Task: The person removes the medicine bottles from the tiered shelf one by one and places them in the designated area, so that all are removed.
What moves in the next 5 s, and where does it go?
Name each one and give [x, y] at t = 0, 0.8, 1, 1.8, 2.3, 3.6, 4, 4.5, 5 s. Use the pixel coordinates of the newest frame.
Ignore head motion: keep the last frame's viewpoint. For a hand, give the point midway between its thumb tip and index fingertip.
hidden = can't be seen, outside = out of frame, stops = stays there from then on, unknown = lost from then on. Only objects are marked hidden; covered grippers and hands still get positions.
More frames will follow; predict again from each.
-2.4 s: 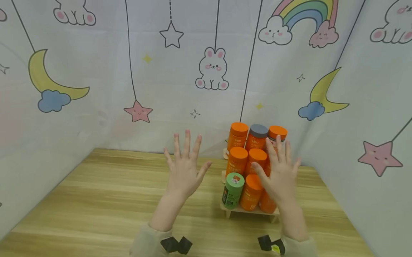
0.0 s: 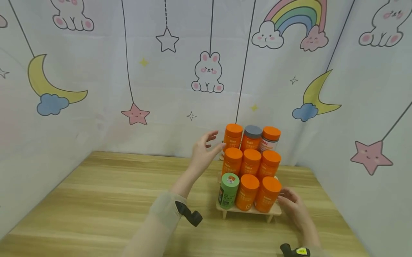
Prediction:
orange medicine bottle: [232, 137] [233, 138] [233, 137] [223, 137] [206, 143] [209, 174] [210, 176] stops
left hand: [218, 137] [226, 132] [227, 133] [219, 130] [203, 136] [207, 167] [207, 169] [207, 170] [206, 157]
right hand: [274, 193] [268, 199] stops

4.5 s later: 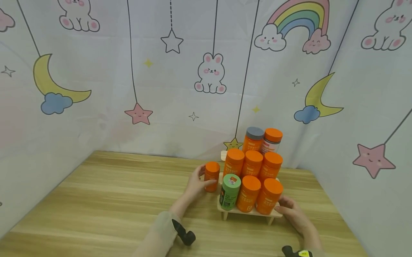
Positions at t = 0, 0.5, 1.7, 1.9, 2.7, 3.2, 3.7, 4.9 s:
orange bottle with gray cap: [253, 140] [253, 140] [253, 140] [253, 140] [253, 140] [249, 139] [240, 134] [199, 146]
left hand: [208, 171] [207, 158] [240, 127] [247, 126] [252, 133] [248, 132] [237, 124] [197, 139]

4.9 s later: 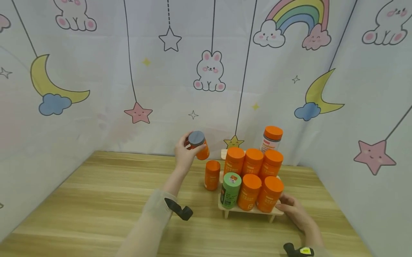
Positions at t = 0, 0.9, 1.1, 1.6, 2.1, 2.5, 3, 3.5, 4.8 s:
orange bottle with gray cap: [199, 145] [194, 166] [194, 170] [196, 173] [197, 173] [200, 169] stops
left hand: [196, 138] [193, 158] [193, 161] [195, 164] [196, 165] [196, 164] [195, 155] [206, 147] [259, 130]

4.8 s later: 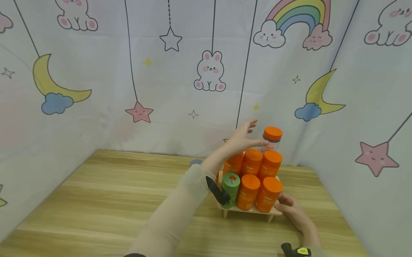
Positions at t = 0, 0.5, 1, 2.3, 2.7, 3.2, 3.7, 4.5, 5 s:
white-label bottle with orange cap: [270, 140] [270, 140] [271, 140] [258, 135] [240, 131] [217, 129] [198, 134] [180, 150] [178, 162]
left hand: [258, 130] [267, 131] [269, 137] [255, 129] [239, 123] [214, 121] [195, 126] [178, 142] [175, 153]

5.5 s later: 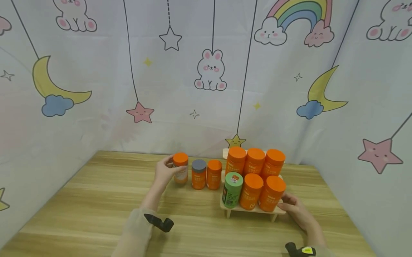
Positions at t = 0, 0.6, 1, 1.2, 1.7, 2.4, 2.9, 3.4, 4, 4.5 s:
left hand: [178, 159] [181, 163] [181, 164] [181, 165] [182, 165] [182, 160] [177, 153] [191, 145] [217, 146] [231, 153]

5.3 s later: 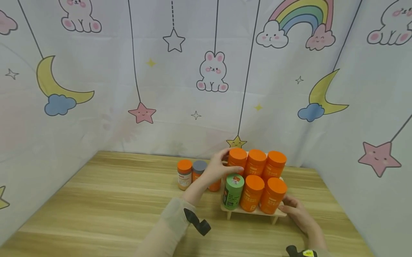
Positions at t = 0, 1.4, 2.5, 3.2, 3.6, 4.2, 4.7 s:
orange medicine bottle: [236, 162] [201, 158] [162, 156] [166, 168] [169, 173] stops
left hand: [236, 158] [201, 149] [161, 148] [166, 161] [168, 166] stops

